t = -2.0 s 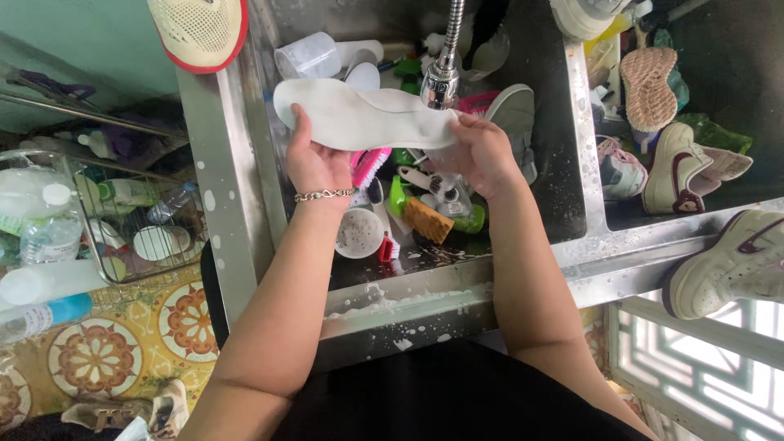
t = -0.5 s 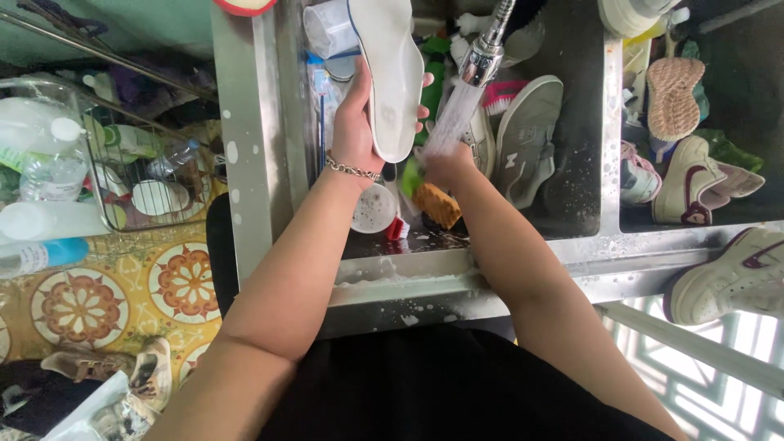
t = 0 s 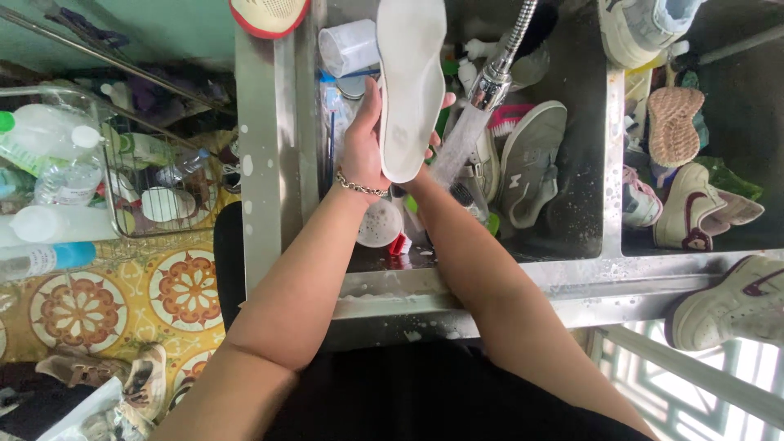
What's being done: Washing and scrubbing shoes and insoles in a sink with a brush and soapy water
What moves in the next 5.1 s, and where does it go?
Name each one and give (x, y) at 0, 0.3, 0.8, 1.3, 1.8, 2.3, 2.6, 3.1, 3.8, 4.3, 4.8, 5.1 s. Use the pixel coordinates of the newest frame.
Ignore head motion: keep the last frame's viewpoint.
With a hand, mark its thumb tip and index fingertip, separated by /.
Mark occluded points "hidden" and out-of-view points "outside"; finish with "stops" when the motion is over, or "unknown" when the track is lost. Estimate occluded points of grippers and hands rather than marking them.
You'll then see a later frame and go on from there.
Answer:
white insole: (410, 80) (410, 69) (407, 88) (418, 66) (416, 67) (416, 71) (411, 69) (418, 77) (398, 74) (419, 85) (418, 95) (415, 96)
pink scrub brush: hidden hidden (400, 214) (437, 140) (424, 165) (425, 159) (427, 155) (439, 143) (423, 168) (433, 150) (447, 148) (461, 181)
left hand: (371, 80)/(430, 75) (392, 85)/(409, 67) (364, 82)/(406, 70) (408, 93)/(415, 81) (404, 95)/(413, 92) (389, 102)/(408, 110) (393, 105)/(406, 103) (414, 108)/(418, 105) (391, 101)/(406, 104) (410, 112)/(411, 115) (400, 121)/(411, 127) (408, 112)/(399, 110)
right hand: (400, 167)/(415, 144) (398, 175)/(415, 139) (397, 223)/(395, 218) (418, 161)/(433, 148) (412, 188)/(424, 172) (410, 179)/(423, 171) (413, 173)/(424, 171) (420, 164)/(433, 157) (410, 180)/(421, 175) (417, 168)/(431, 166) (426, 170)/(439, 170) (446, 207)/(458, 189)

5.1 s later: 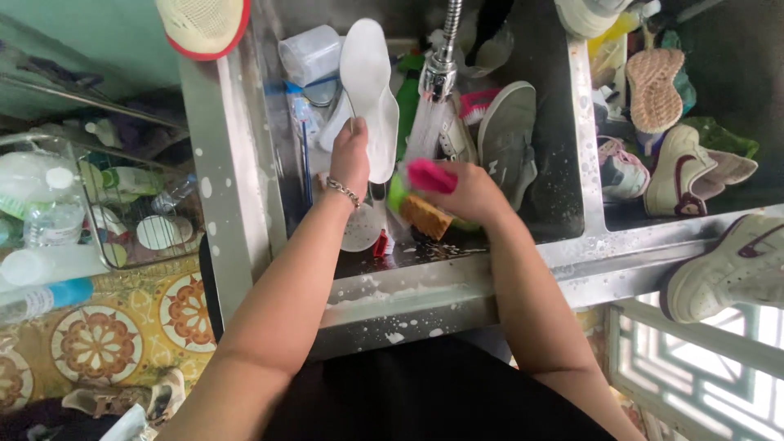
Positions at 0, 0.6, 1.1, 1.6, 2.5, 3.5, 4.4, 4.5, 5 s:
white insole: (369, 98) (438, 111) (442, 114) (419, 136) (488, 116) (519, 135) (462, 185) (467, 200) (454, 428)
pink scrub brush: (431, 176) (440, 217) stops
grey sneaker with white sole: (507, 138) (507, 138) (507, 138) (507, 138) (507, 138) (372, 180) (325, 274) (333, 269) (325, 277)
left hand: (363, 115)/(358, 114) (425, 131)/(422, 124) (421, 136)/(412, 135) (392, 168)/(396, 174) (379, 182)/(378, 141) (358, 230)/(335, 187) (324, 371)/(316, 317) (315, 347)/(318, 313) (290, 249)/(263, 268)
right hand: (415, 205)/(427, 184) (455, 102)/(447, 94) (450, 111)/(451, 96) (425, 126)/(432, 106) (479, 127)/(500, 123) (522, 137)/(525, 131) (442, 179)/(473, 158) (454, 195)/(462, 173) outside

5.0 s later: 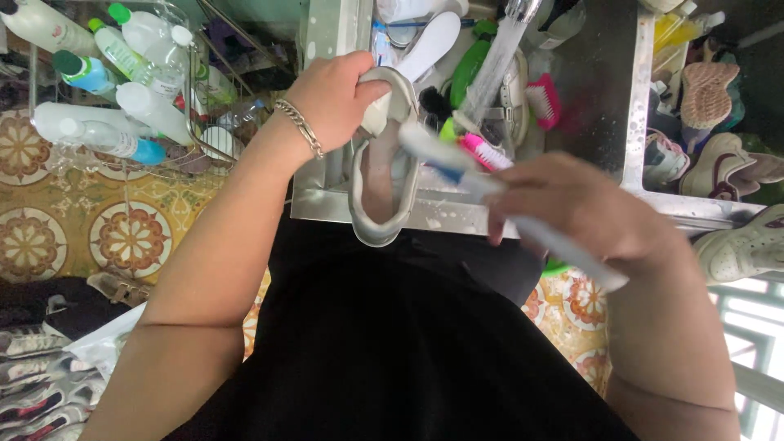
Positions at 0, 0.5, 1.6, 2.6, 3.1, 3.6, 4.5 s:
white insole: (505, 202) (385, 160) hidden hidden hidden hidden hidden
pink scrub brush: (486, 153) (486, 153) (486, 153) (521, 122) (498, 157) (457, 187) (477, 155)
grey sneaker with white sole: (385, 157) (393, 162) (379, 146) (391, 165) (405, 147) stops
left hand: (383, 85)/(358, 95) (392, 92)/(358, 107) (370, 125)/(368, 128) (406, 183)/(394, 184) (436, 157)/(417, 178) (418, 156)/(407, 182) (415, 157)/(406, 185)
right hand: (487, 219)/(485, 227) (408, 209)/(411, 215) (393, 175)/(397, 161) (508, 152)/(532, 134) (478, 178)/(508, 131) (444, 205)/(460, 173) (457, 184)/(475, 161)

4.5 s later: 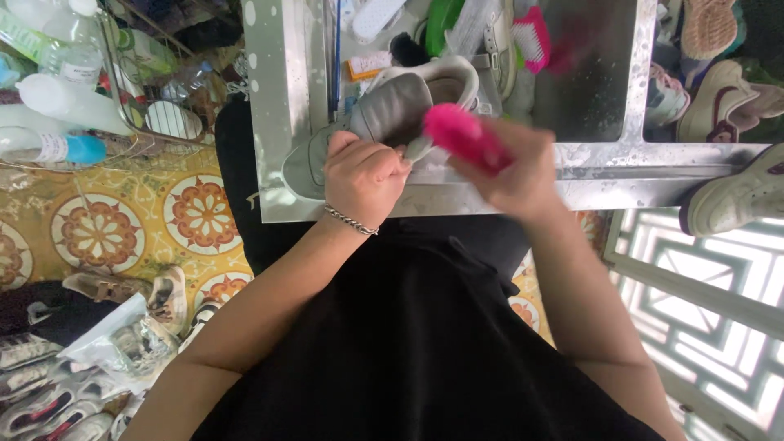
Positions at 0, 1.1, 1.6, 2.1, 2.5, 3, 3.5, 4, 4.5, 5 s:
pink scrub brush: (467, 138) (449, 168) (463, 154) (557, 74) hidden hidden hidden hidden outside outside
grey sneaker with white sole: (381, 125) (381, 123) (384, 120) (397, 125) (466, 66) (486, 56) (478, 62) (480, 69) (460, 17) (430, 7)
left hand: (396, 145)/(388, 179) (390, 149)/(386, 182) (403, 150)/(389, 177) (428, 149)/(413, 146) (455, 42)/(444, 47) (475, 24)/(468, 28) (486, 1)/(471, 19) outside/(478, 16) outside outside
right hand: (447, 173)/(465, 145) (441, 190)/(453, 155) (450, 178)/(464, 147) (512, 95)/(538, 72) (564, 12)/(490, 24) (496, 37)/(527, 20) (491, 29)/(520, 12) (500, 23)/(517, 16) (480, 41)/(487, 13) (467, 34)/(473, 18)

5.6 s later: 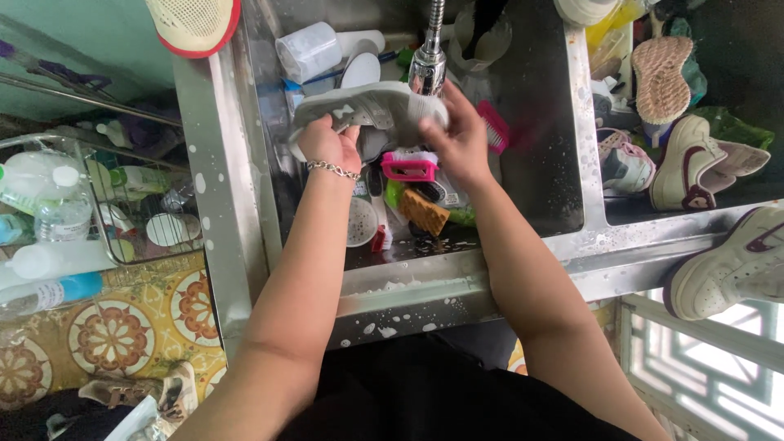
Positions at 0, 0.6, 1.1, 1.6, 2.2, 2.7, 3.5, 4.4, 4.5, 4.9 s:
grey sneaker with white sole: (370, 118) (414, 128) (416, 123) (425, 122) (423, 123) (420, 130) (428, 118) (482, 155) (471, 163) (475, 147)
left hand: (332, 119)/(325, 106) (386, 124)/(354, 107) (402, 150)/(385, 139) (404, 126)/(396, 139) (402, 138)/(391, 128) (392, 171)/(397, 142) (393, 143)/(399, 98) (438, 164)/(444, 106) (437, 156)/(434, 108) (410, 100)/(403, 97)
right hand: (421, 124)/(440, 84) (470, 83)/(466, 86) (388, 119)/(453, 82) (424, 124)/(472, 81) (409, 125)/(430, 109) (416, 140)/(432, 124) (427, 126)/(446, 109) (524, 156)/(519, 126) (472, 188)/(510, 169) (493, 162)/(487, 154)

